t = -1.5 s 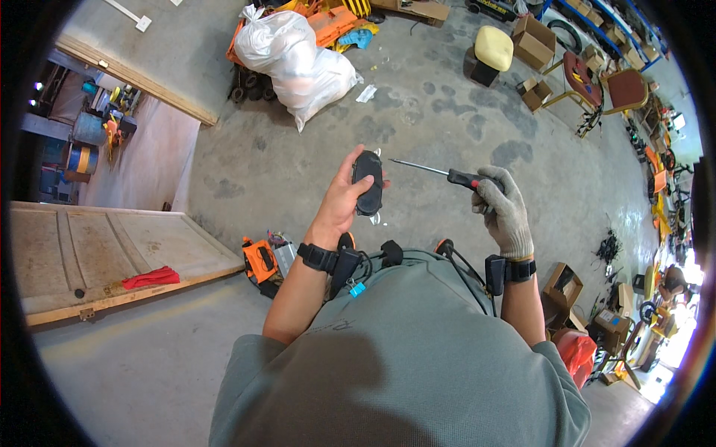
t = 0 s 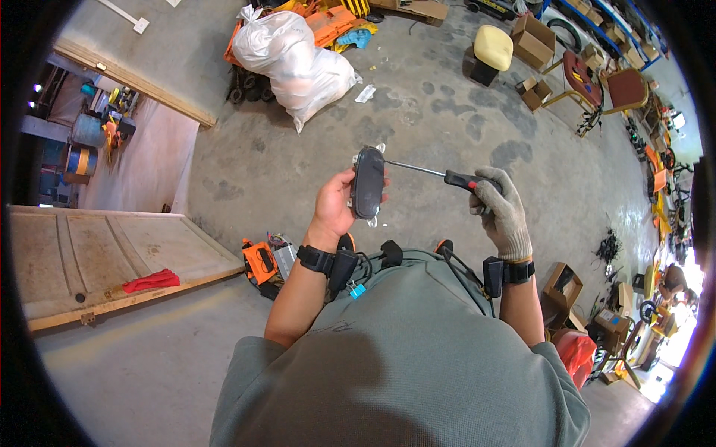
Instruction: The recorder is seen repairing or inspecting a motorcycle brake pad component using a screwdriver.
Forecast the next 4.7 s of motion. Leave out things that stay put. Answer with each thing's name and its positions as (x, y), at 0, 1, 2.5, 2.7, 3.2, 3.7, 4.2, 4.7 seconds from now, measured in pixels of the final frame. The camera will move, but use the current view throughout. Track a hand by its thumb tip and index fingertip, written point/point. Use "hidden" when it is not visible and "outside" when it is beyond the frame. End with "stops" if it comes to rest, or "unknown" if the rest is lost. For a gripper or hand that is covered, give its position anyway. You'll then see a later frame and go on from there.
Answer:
screwdriver with black and red handle: (447, 177) (443, 180) (438, 185) (437, 185) (436, 189) (438, 191) stops
left hand: (351, 170)/(374, 162) (371, 176)/(377, 167) (376, 180)/(375, 164) (376, 182)/(375, 168) stops
right hand: (481, 184)/(478, 174) (478, 186)/(474, 175) (472, 194)/(466, 182) (473, 191)/(471, 178) (471, 197)/(469, 182) (471, 201)/(472, 188) stops

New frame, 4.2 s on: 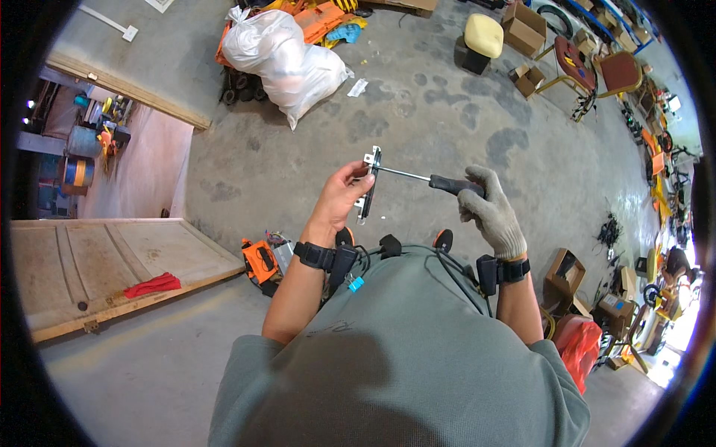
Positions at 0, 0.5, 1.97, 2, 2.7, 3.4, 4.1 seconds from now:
black brake pad assembly with metal tabs: (370, 183) (371, 183) (372, 182) (371, 182) (371, 185) (372, 184) (350, 220)
screwdriver with black and red handle: (432, 181) (432, 183) (431, 182) (431, 181) (432, 183) (431, 181) (431, 201)
left hand: (372, 177)/(372, 164) (373, 177)/(372, 164) (374, 176)/(372, 163) (374, 176)/(372, 163) (374, 177)/(373, 165) (374, 177)/(373, 166) (342, 205)/(351, 206)
right hand: (469, 184)/(470, 172) (467, 187)/(468, 175) (465, 187)/(463, 179) (465, 187)/(463, 179) (466, 185)/(466, 175) (462, 187)/(461, 178) (452, 198)/(447, 207)

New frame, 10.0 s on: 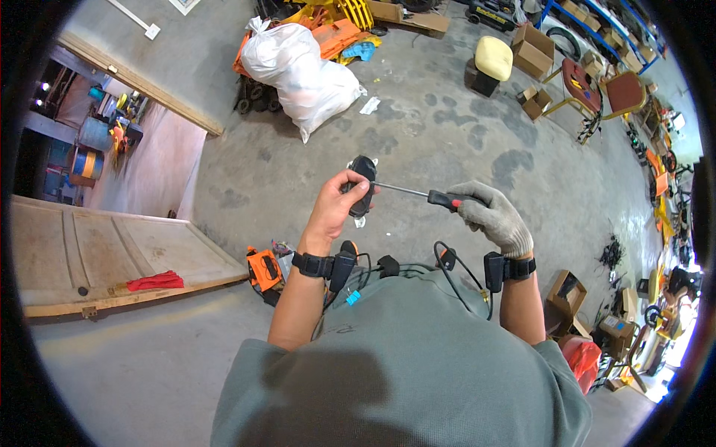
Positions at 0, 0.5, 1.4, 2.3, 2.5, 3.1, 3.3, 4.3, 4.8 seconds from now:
black brake pad assembly with metal tabs: (361, 187) (351, 186) (369, 185) (353, 174) (361, 175) (380, 181) (378, 179) (376, 167) (390, 166)
screwdriver with black and red handle: (431, 197) (424, 199) (436, 192) (421, 193) (432, 190) (449, 191) (448, 193) (446, 182) (474, 166)
left hand: (367, 183)/(366, 184) (356, 182)/(356, 185) (369, 183)/(372, 181) (355, 169)/(358, 170) (362, 170)/(365, 171) (378, 172)/(382, 174) (377, 171)/(380, 173) (386, 164)/(389, 167) (374, 156)/(385, 130)
right hand: (460, 206)/(452, 197) (454, 210)/(445, 199) (468, 199)/(458, 190) (454, 208)/(445, 194) (464, 207)/(454, 192) (482, 204)/(471, 188) (482, 207)/(472, 190) (483, 194)/(482, 180) (509, 180)/(506, 164)

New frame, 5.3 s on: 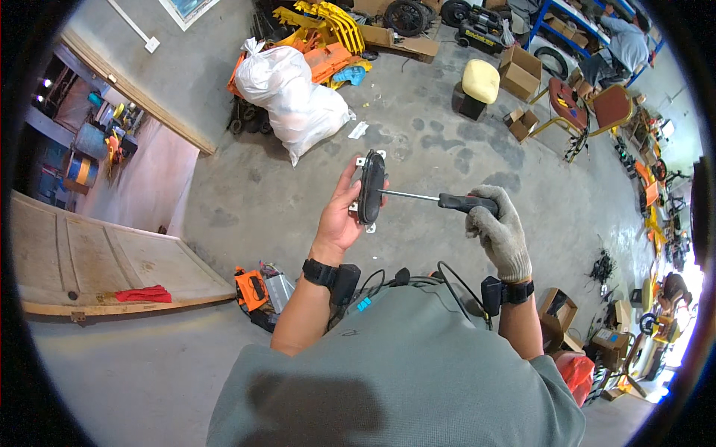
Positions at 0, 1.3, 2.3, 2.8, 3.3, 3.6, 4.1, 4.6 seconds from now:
black brake pad assembly with metal tabs: (370, 189) (364, 190) (365, 201) (361, 201) (361, 198) (366, 196) (366, 198) (370, 202)
screwdriver with black and red handle: (441, 200) (424, 212) (421, 227) (419, 225) (419, 220) (422, 221) (421, 224) (423, 228)
left hand: (357, 182)/(358, 156) (359, 186)/(361, 168) (364, 197)/(364, 181) (361, 197)/(361, 182) (361, 193)/(361, 179) (365, 191)/(364, 177) (364, 194)/(365, 179) (369, 197)/(369, 183)
right hand: (476, 209)/(475, 195) (458, 222)/(458, 208) (456, 231)/(456, 217) (452, 231)/(452, 218) (453, 228)/(455, 212) (454, 230)/(458, 213) (454, 233)/(459, 216) (456, 234)/(457, 220)

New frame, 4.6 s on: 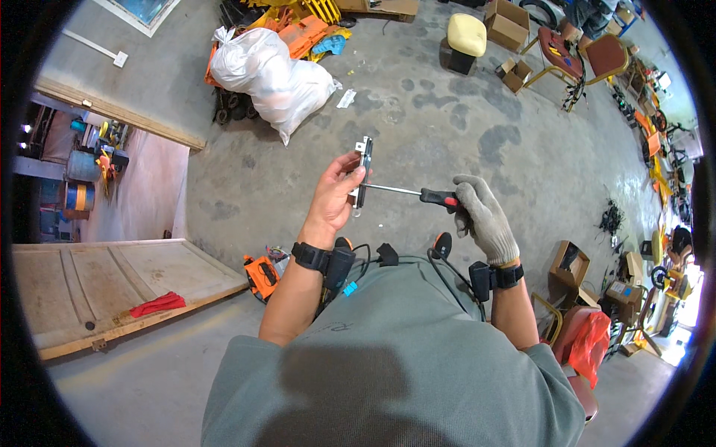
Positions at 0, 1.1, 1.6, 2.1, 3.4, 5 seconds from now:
screwdriver with black and red handle: (423, 194) (420, 196) (415, 197) (411, 195) stops
left hand: (361, 168)/(359, 153) (361, 172)/(359, 159) (357, 171)/(358, 156) (344, 167)/(349, 156) (344, 176)/(347, 156) (346, 176)/(348, 156)
right hand: (458, 198)/(458, 182) (455, 200)/(456, 185) (450, 197)/(451, 182) (447, 196)/(448, 180) (446, 199)/(446, 187) (444, 201)/(444, 189)

